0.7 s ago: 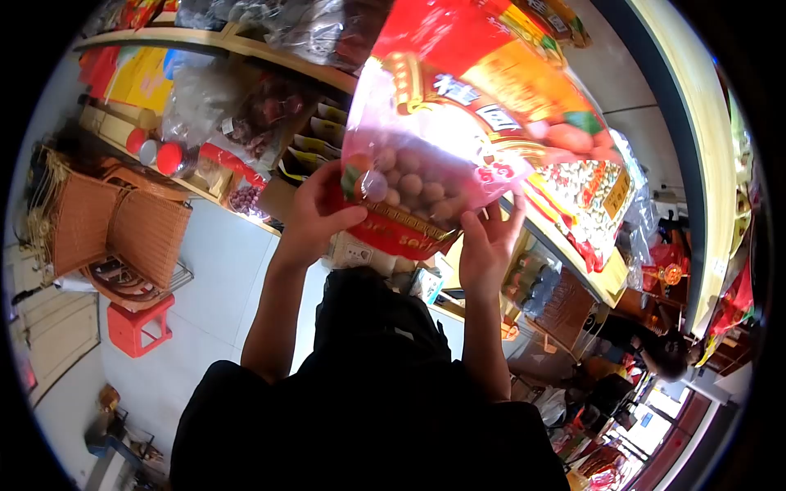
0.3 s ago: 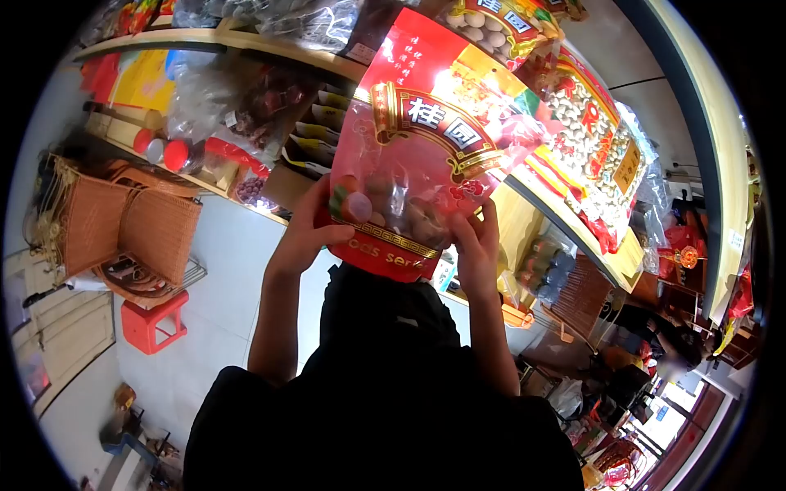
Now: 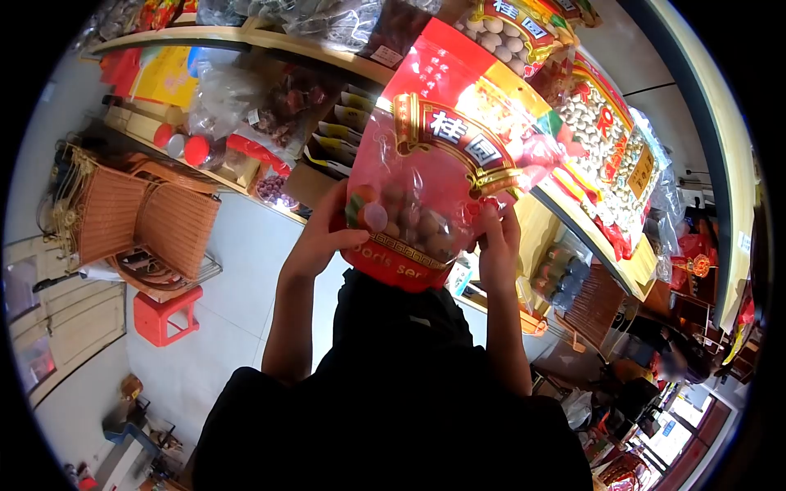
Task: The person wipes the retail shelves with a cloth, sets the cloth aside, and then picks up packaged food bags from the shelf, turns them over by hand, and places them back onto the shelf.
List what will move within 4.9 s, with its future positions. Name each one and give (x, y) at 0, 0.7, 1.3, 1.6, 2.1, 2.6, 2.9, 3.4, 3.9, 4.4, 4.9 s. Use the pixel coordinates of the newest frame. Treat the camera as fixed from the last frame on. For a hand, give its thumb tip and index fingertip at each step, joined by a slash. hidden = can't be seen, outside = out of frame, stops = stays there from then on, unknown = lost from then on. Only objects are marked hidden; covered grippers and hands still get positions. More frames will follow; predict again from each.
red bag of dried longan: (442, 153) (445, 200) (466, 207) (483, 212) (502, 216) (493, 234) (430, 228) (345, 222) (336, 226) (452, 156) (359, 164)
left hand: (366, 235)/(367, 178) (347, 258)/(367, 210) (367, 257)/(383, 215) (393, 260)/(403, 217) (404, 235)/(410, 215) (425, 182)/(431, 171) (346, 135)/(359, 139) (346, 151)/(350, 124) (298, 154)/(305, 138) (302, 185)/(339, 157) (329, 263)/(386, 187)
right hand: (491, 207)/(484, 193) (538, 201)/(521, 195) (565, 212)/(562, 193) (582, 224)/(579, 207) (577, 228)/(564, 233) (529, 234)/(516, 233) (476, 318)/(460, 261) (424, 235)/(393, 225) (436, 246)/(398, 225) (478, 246)/(493, 211) (436, 278)/(428, 261)

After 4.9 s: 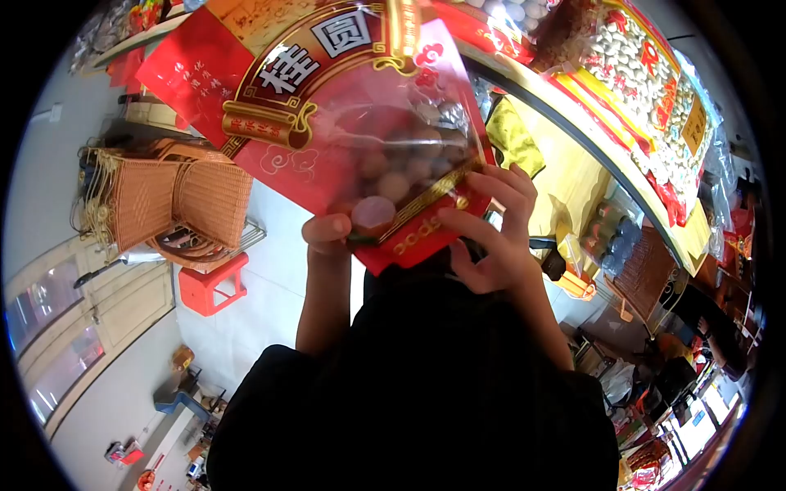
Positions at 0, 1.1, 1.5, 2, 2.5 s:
red bag of dried longan: (344, 110) outside hidden hidden hidden
left hand: (324, 226)/(386, 134) (442, 32)/outside outside outside (550, 80)/(554, 63)
right hand: (462, 237)/(446, 218) (574, 103)/(584, 53) (554, 285)/(637, 165) outside outside

